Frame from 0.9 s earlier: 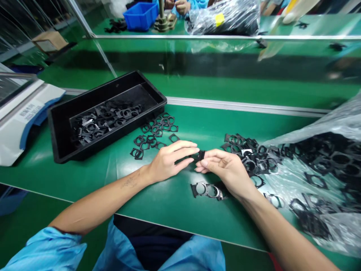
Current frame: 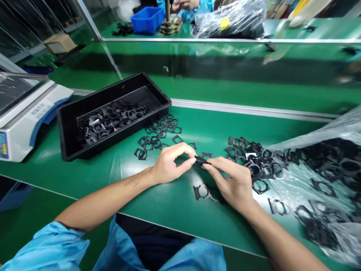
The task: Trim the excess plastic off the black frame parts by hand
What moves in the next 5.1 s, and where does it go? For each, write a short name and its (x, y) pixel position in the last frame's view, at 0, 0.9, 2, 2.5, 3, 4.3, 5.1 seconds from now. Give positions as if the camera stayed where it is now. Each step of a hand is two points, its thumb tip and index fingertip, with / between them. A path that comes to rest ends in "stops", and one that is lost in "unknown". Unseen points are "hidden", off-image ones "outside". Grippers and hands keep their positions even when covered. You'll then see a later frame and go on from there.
black plastic frame part: (200, 161) (202, 164) (206, 155) (204, 155) (203, 155) (203, 163) (204, 162)
left hand: (195, 158)/(193, 158) (196, 161)/(201, 161) (201, 151)/(203, 150) unknown

